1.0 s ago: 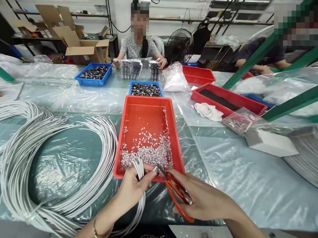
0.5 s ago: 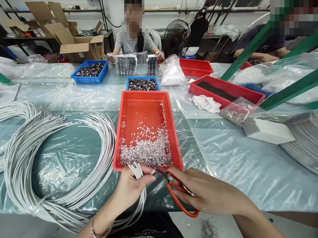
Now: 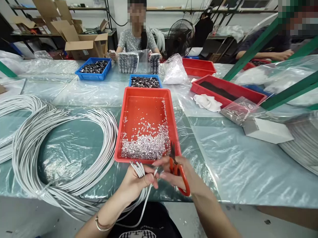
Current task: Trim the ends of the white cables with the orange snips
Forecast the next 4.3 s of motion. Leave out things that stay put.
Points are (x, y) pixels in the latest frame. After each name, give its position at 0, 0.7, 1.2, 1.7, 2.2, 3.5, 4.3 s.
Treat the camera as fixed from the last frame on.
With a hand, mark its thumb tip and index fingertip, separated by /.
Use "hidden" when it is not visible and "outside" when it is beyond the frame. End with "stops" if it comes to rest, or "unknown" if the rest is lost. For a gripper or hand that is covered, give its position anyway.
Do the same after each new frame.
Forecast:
orange-handled snips: (177, 171) (195, 232) outside (168, 145) (172, 185) outside outside
bunch of white cables: (142, 177) (145, 219) (141, 233) (148, 226) (125, 226) outside (132, 234)
red plastic tray of cable clippings: (146, 123) (146, 123) (146, 123) (146, 123) (148, 153) stops
left hand: (156, 174)/(158, 178) (163, 226)/(166, 234) outside (160, 232)/(164, 219) (130, 215)/(138, 211) outside (152, 234)/(154, 233)
right hand: (162, 175)/(157, 168) (165, 218)/(169, 223) outside (168, 155)/(168, 154) (168, 195)/(167, 171) outside/(167, 234) (159, 234)/(159, 231)

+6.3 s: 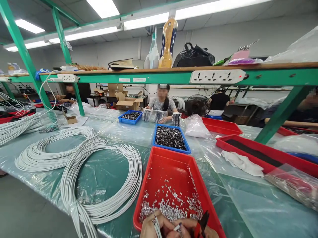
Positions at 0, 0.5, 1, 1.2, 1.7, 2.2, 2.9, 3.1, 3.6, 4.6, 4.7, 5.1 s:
orange-handled snips: hidden (210, 236) outside outside outside outside (202, 207) outside outside outside outside outside
bunch of white cables: hidden (161, 225) (163, 231) (164, 230) (163, 237) (165, 232) outside (172, 233) (160, 236) outside outside outside

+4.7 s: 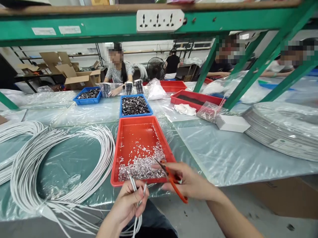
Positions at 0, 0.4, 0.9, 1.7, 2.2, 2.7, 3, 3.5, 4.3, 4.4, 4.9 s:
orange-handled snips: (172, 179) (159, 173) (167, 175) (161, 153) (157, 189) (156, 189) (158, 190) (165, 188) (161, 182) (162, 183) (155, 185)
bunch of white cables: (135, 188) (140, 190) (135, 190) (135, 190) (126, 183) (124, 184) (124, 184) (130, 188) (128, 188) (129, 188) (127, 186)
left hand: (144, 191)/(147, 198) (150, 198)/(148, 201) (146, 184)/(143, 190) (142, 189)/(146, 188) (139, 176)/(141, 178) (140, 177)/(139, 181) (140, 180)/(137, 183) (136, 185)/(141, 191) (139, 186)/(143, 190) (140, 186)/(143, 191) (143, 185)/(139, 187)
right hand: (165, 188)/(159, 182) (148, 189)/(148, 187) (147, 177)/(150, 179) (156, 161)/(158, 146) (161, 199)/(152, 181) (157, 197)/(153, 186) (156, 193)/(153, 186) (163, 186)/(159, 184) (144, 186)/(145, 186) stops

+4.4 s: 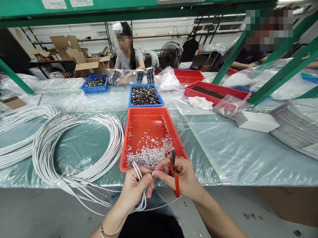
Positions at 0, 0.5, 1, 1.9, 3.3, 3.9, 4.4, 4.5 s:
orange-handled snips: (174, 173) (167, 175) (164, 145) (167, 176) (173, 177) (171, 173) (164, 150) (168, 156)
bunch of white cables: (139, 175) (137, 172) (142, 174) (132, 174) (136, 179) (142, 171) stops
left hand: (150, 174)/(154, 179) (153, 173)/(149, 175) (149, 168)/(158, 172) (148, 166)/(147, 166) (150, 173)/(154, 169) (150, 169)/(151, 168) (152, 164)/(149, 167) (152, 164)/(150, 167)
right hand: (155, 175)/(157, 174) (154, 174)/(156, 173) (162, 147)/(160, 141) (167, 181)/(159, 170) (156, 169)/(156, 168) (154, 168)/(156, 168) (159, 151)/(162, 156) (156, 155)/(157, 157)

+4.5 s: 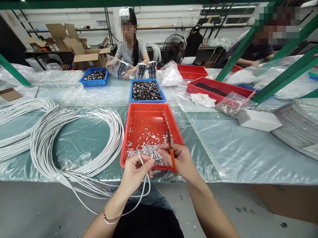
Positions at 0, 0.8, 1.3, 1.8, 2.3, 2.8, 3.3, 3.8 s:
orange-handled snips: (171, 152) (173, 163) (177, 160) (177, 163) (174, 164) (172, 153) (163, 156) (157, 158)
left hand: (154, 161)/(151, 163) (156, 164)/(154, 165) (155, 161)/(151, 163) (152, 162)/(151, 162) (148, 162)/(150, 159) (150, 157)/(149, 156) (151, 158)/(152, 161) (149, 157)/(150, 160)
right hand: (158, 151)/(159, 153) (158, 161)/(157, 161) (156, 158)/(157, 155) (157, 157)/(159, 158) (157, 158)/(158, 160) (161, 148)/(160, 150) (151, 159)/(150, 156) (158, 156)/(157, 157)

